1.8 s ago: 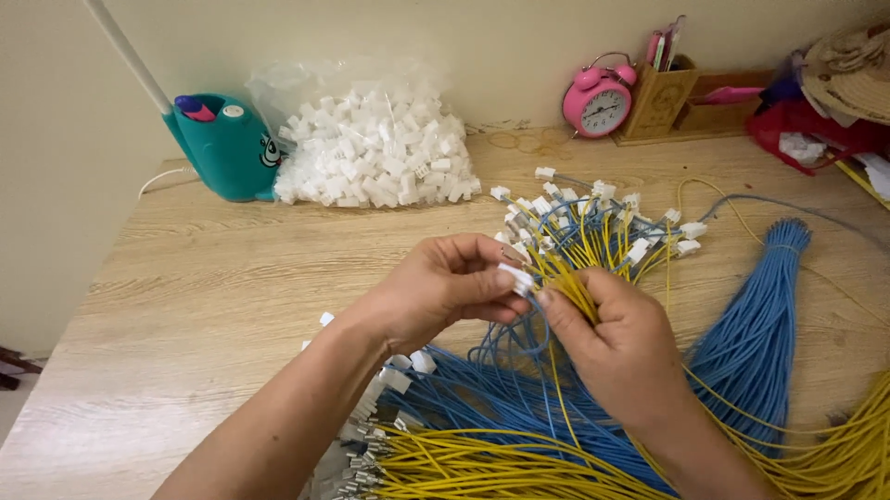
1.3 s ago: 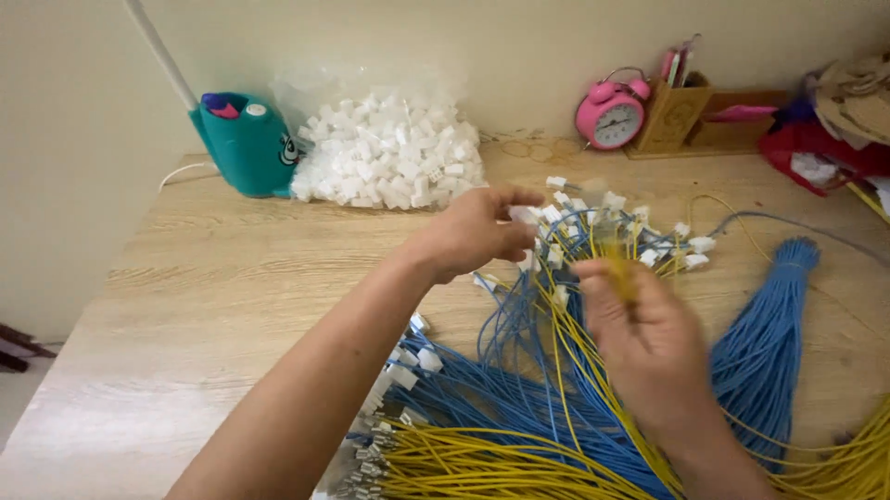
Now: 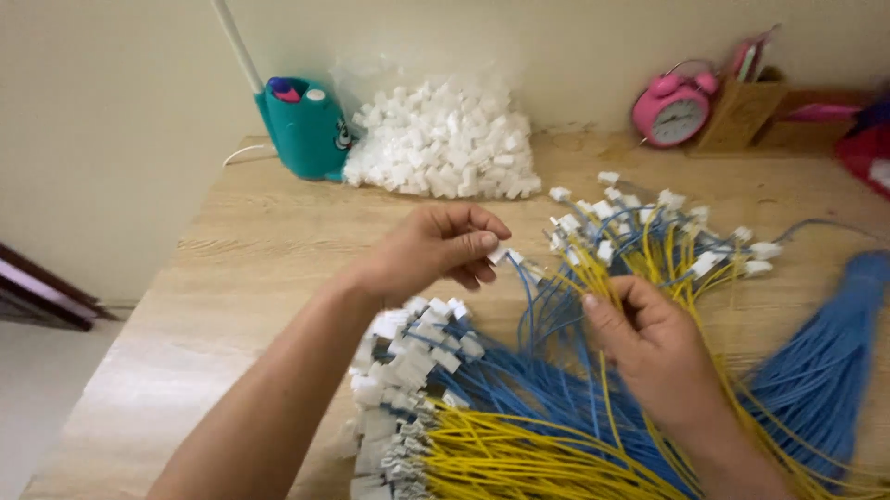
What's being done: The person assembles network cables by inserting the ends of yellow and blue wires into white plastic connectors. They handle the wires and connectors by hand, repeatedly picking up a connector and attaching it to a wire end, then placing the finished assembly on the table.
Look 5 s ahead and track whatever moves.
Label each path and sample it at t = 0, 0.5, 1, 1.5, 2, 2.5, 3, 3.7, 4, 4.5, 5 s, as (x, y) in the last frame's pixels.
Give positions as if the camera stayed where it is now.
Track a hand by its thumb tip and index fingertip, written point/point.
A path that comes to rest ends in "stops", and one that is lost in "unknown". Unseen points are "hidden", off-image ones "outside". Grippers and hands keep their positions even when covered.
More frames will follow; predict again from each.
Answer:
bunch of yellow wires: (601, 287) (608, 281) (602, 286) (637, 293) (646, 291) (639, 291) (642, 296) (641, 299) (626, 293) (633, 300) (641, 296)
white connector with blue wire: (501, 254) (530, 257) (539, 264) (535, 254) (534, 256) (533, 260) (547, 272) (556, 278) (562, 284) (557, 278) (570, 273)
left hand: (494, 240)/(501, 239) (526, 258)/(542, 241) (532, 259)/(535, 245) (523, 258)/(520, 237) (523, 263)/(518, 237) (526, 266)/(524, 239) (542, 279)/(540, 255) (549, 286)/(562, 257) (556, 293)/(564, 268) (551, 285)/(561, 262) (563, 280)/(575, 254)
right hand: (589, 302)/(597, 320) (597, 291)/(575, 300) (586, 299)/(571, 309) (604, 297)/(609, 319) (604, 298)/(622, 324) (601, 298)/(624, 324) (596, 294)/(598, 300) (596, 296)/(601, 307) (594, 300)/(611, 324) (597, 298)/(604, 318) (604, 295)/(607, 309)

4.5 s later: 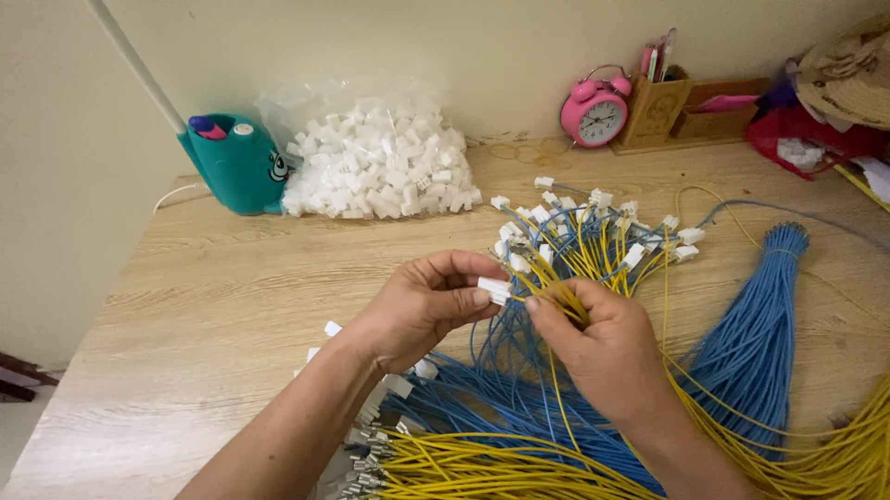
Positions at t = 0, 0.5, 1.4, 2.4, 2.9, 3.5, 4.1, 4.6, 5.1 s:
bunch of yellow wires: (566, 303) (573, 299) (602, 245) (556, 312) (559, 305) (558, 307) (546, 307) (573, 305) (579, 300)
white connector with blue wire: (494, 290) (504, 284) (512, 233) hidden hidden hidden hidden hidden hidden
left hand: (488, 298)/(495, 274) (497, 292)/(507, 265) (519, 243)/(522, 211) (488, 306)/(481, 302) (461, 292)/(478, 293) (474, 304)/(476, 304) (472, 302)/(473, 309) (336, 372)/(352, 341) (343, 366)/(358, 343)
right hand: (532, 306)/(542, 323) (539, 302)/(543, 315) (600, 262)/(576, 266) (516, 327)/(518, 314) (523, 310)/(527, 328) (523, 312)/(513, 333) (516, 321)/(513, 323) (538, 315)/(539, 311) (544, 310)/(545, 310)

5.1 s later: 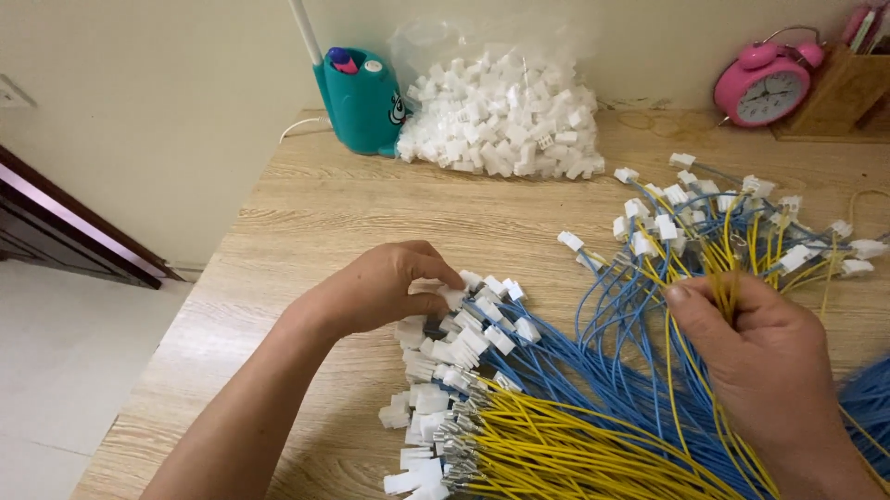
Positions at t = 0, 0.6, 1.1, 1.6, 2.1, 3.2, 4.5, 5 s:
bunch of yellow wires: (725, 292) (720, 302) (739, 301) (725, 301) (705, 300) (704, 304) (707, 301) (711, 303)
white connector with blue wire: (449, 296) (586, 237) (607, 242) (613, 247) (616, 246) (630, 256) (641, 265) (643, 269)
left hand: (447, 310)/(462, 291) (573, 240)/(592, 225) (598, 228)/(621, 238) (616, 230)/(614, 255) (621, 227)/(618, 253) (628, 233)/(627, 249) (633, 244)/(641, 257) (651, 253)/(650, 262)
right hand: (676, 295)/(677, 295) (665, 302)/(668, 302) (689, 295)/(699, 297) (687, 294)/(703, 315) (680, 296)/(693, 313) (678, 295)/(685, 293) (676, 296)/(674, 289) (684, 299)/(683, 293)

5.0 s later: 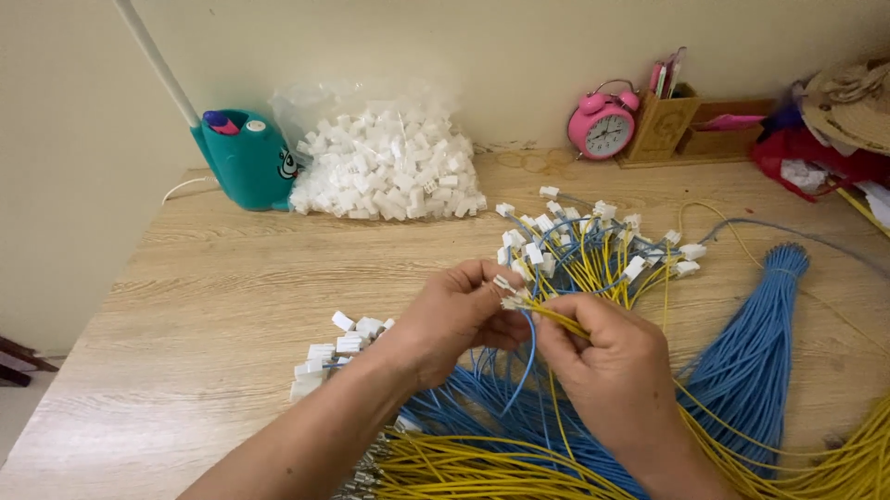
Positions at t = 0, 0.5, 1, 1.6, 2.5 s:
bunch of yellow wires: (565, 321) (581, 306) (589, 311) (609, 280) (512, 294)
white connector with blue wire: (513, 297) (524, 287) (539, 294) (517, 266) hidden
left hand: (518, 282)/(518, 290) (520, 265)/(519, 281) (536, 272)/(533, 285) (509, 232)/(510, 208) (486, 268)/(490, 248)
right hand: (543, 321)/(543, 316) (551, 306)/(550, 317) (555, 306)/(572, 337) (579, 284)/(551, 287) (501, 272)/(500, 294)

